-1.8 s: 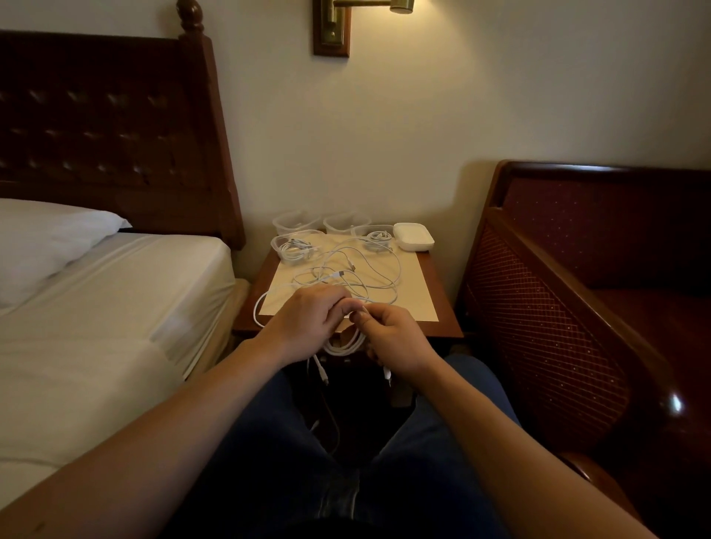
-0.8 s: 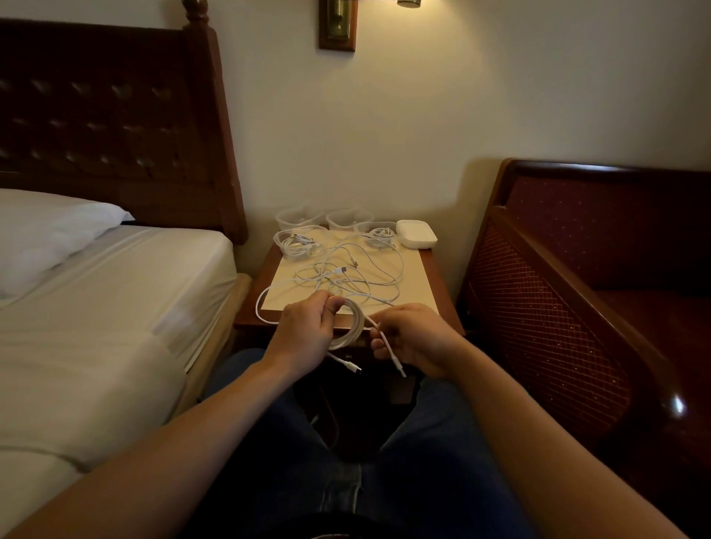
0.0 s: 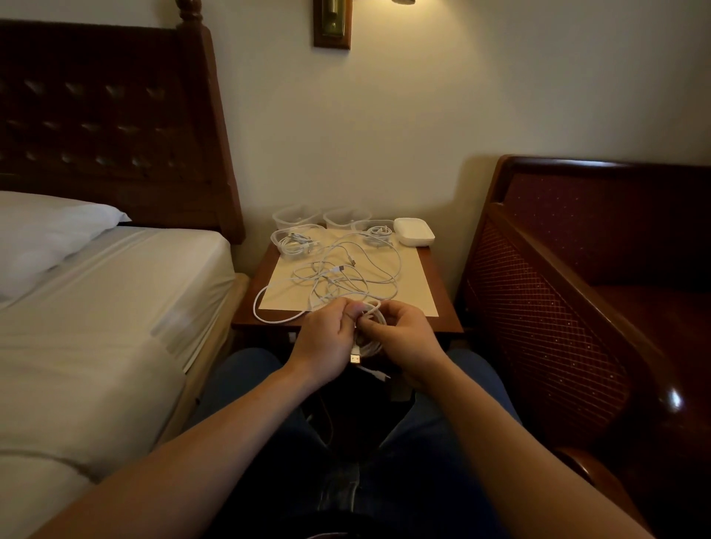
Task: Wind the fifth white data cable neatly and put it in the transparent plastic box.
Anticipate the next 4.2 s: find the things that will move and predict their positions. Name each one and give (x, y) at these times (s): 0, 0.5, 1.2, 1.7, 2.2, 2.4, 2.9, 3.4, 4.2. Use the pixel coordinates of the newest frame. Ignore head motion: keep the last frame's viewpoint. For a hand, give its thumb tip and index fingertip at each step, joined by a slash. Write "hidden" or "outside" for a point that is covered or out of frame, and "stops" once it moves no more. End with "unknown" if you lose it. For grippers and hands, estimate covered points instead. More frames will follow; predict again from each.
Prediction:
white data cable: (366, 331) (357, 327) (359, 324) (362, 310) (361, 322) (356, 322) (351, 326) (364, 312) (371, 320)
left hand: (355, 300)/(362, 314) (348, 291)/(353, 308) (366, 295)/(365, 301) (357, 279)/(366, 301) (339, 309)/(352, 302) (332, 300)/(346, 293) (339, 291)/(344, 284) (353, 291)/(370, 311) (356, 315)/(364, 317)
right hand: (360, 322)/(362, 316) (369, 305)/(355, 323) (369, 319)/(362, 325) (376, 302)/(367, 315) (373, 309)/(364, 322) (370, 310)/(361, 320) (364, 315)/(352, 320) (378, 305)/(368, 314) (386, 308)/(373, 322)

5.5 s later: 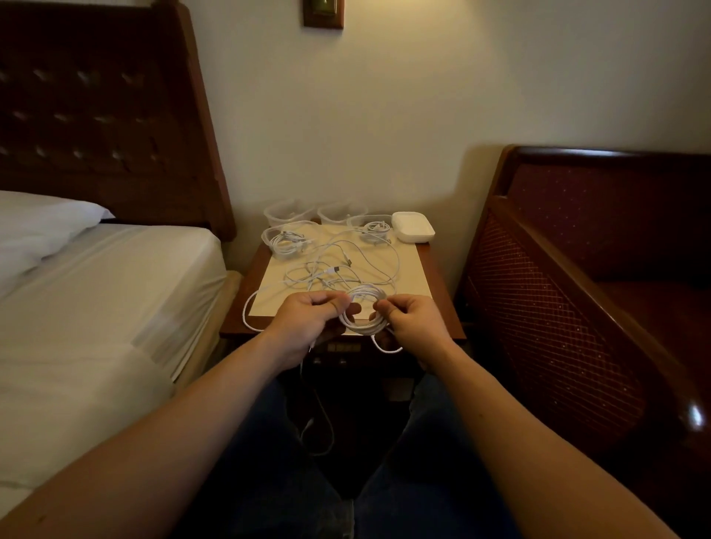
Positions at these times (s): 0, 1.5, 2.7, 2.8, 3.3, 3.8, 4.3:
white data cable: (364, 310) (373, 218) (335, 211) (336, 213) (334, 216) stops
left hand: (348, 299)/(353, 300) (343, 234)/(335, 219) (350, 251)/(338, 235) stops
right hand: (379, 304)/(372, 309) (388, 218)/(381, 220) (343, 203)/(343, 207) (344, 206)/(346, 208) (339, 209)/(339, 208) (335, 192)/(347, 200) (344, 223)/(346, 214)

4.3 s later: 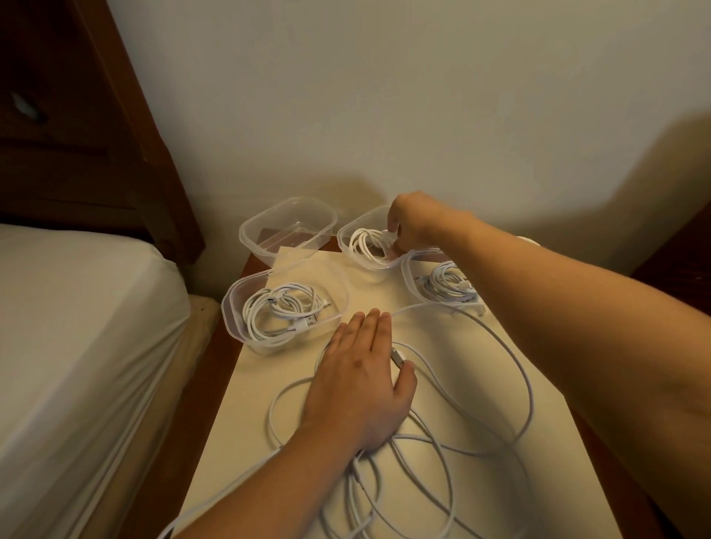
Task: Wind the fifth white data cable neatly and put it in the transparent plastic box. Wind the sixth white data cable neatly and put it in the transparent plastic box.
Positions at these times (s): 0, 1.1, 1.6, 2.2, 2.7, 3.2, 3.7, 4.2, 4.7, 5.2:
white data cable: (372, 246) (391, 263) stops
white data cable: (480, 428) (499, 436) (622, 480) hidden outside (669, 451) (675, 374) outside outside (703, 441)
white data cable: (362, 478) (362, 478) (362, 478) (362, 478) (362, 478) (430, 521) outside outside outside outside
left hand: (410, 355)/(387, 302) (410, 356)/(418, 330) (397, 491)/(386, 412) (414, 469)/(385, 383) (515, 490)/(520, 430) (495, 422)/(495, 354) (562, 272)/(635, 268) (408, 448)/(416, 378) (381, 462)/(378, 357) outside/(402, 462)
right hand: (392, 256)/(394, 234) (528, 421)/(539, 421) (659, 392)/(656, 397) outside outside outside/(704, 394) (541, 404)/(521, 369) (704, 293)/(675, 314) outside/(693, 260) (642, 360)/(596, 374)

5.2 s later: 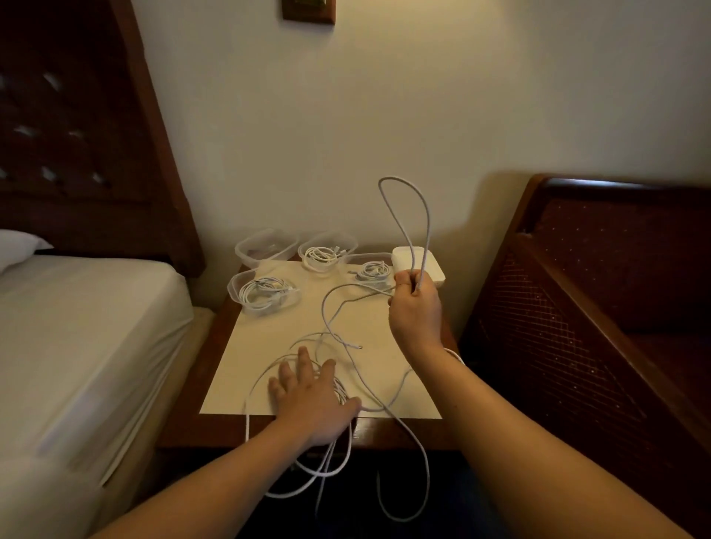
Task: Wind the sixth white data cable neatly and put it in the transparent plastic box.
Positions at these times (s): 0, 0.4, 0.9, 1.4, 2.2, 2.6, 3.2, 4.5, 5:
white data cable: (398, 278) (427, 278) (448, 262) (440, 274) (394, 282) (379, 285) (469, 251) (424, 284) (438, 270)
white data cable: (311, 422) (309, 398) (304, 398) (316, 396) (324, 368) (321, 384) (328, 365) (327, 348) (319, 380)
left hand: (361, 397)/(331, 356) (336, 367)/(319, 324) (315, 355)/(327, 315) (322, 342)/(327, 309) (377, 259)/(371, 262) (367, 267)/(377, 268) (306, 341)/(292, 347) (347, 239)/(357, 242) (337, 242)/(340, 243)
right hand: (403, 268)/(393, 278) (439, 269)/(425, 274) (456, 257)/(442, 262) (450, 269)/(438, 271) (391, 298)/(382, 296) (365, 300)/(357, 317) (447, 241)/(433, 247) (416, 281)/(398, 292) (434, 267)/(420, 267)

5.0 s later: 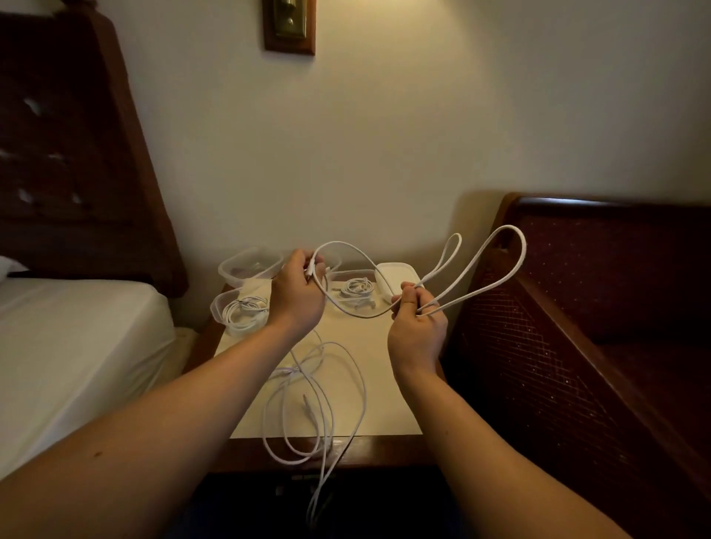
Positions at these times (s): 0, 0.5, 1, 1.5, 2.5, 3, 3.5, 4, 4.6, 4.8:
white data cable: (417, 289) (386, 314) (377, 343) (409, 377) (407, 460) outside outside outside outside outside
white data cable: (302, 400) (290, 437) hidden hidden hidden hidden hidden hidden hidden hidden
left hand: (319, 263)/(322, 264) (283, 346)/(285, 342) (354, 413)/(350, 370) (346, 412)/(353, 435) (344, 391)/(357, 382) (304, 433)/(343, 443) (319, 502)/(345, 524) outside (334, 512)/(339, 527) (340, 531)/(364, 537)
right hand: (412, 286)/(399, 285) (396, 299)/(383, 318) (392, 320)/(373, 319) (400, 340)/(390, 364) (300, 530)/outside (366, 496)/outside (358, 480)/(297, 527) (374, 466)/(357, 436) (350, 528)/outside (378, 521)/outside

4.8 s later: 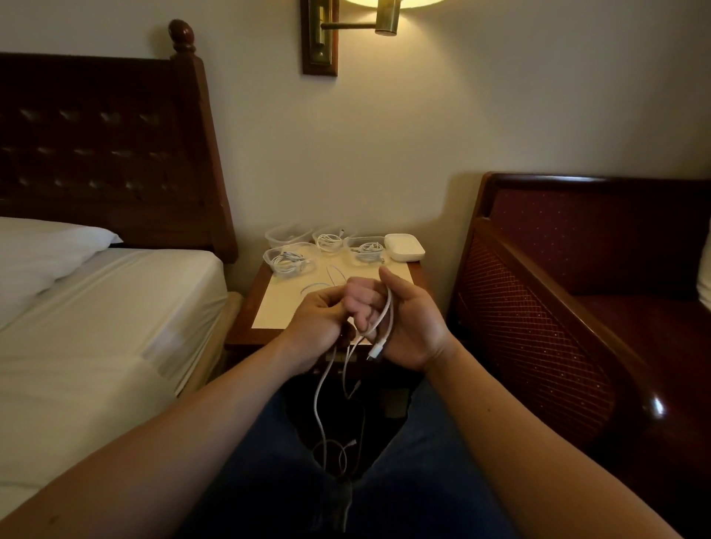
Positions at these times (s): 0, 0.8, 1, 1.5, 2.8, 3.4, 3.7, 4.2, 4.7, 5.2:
white data cable: (367, 328) (367, 337) (367, 338) (368, 310) (369, 349) (368, 352) (388, 320) (381, 317) (376, 311) (383, 319)
left hand: (360, 306)/(372, 307) (370, 340)/(372, 338) (363, 321)/(355, 315) (362, 314)/(368, 327) (359, 314)/(355, 319) (367, 308)/(373, 318) (377, 332)/(388, 331) (365, 331)/(359, 334) (370, 301)/(384, 311) (369, 347)/(364, 354)
right hand: (376, 268)/(344, 284) (364, 303)/(367, 320) (360, 302)/(354, 353) (387, 259)/(345, 275) (366, 301)/(346, 340) (369, 300)/(362, 325) (396, 275)/(366, 280) (367, 304)/(373, 329) (380, 267)/(354, 282) (364, 315)/(373, 347)

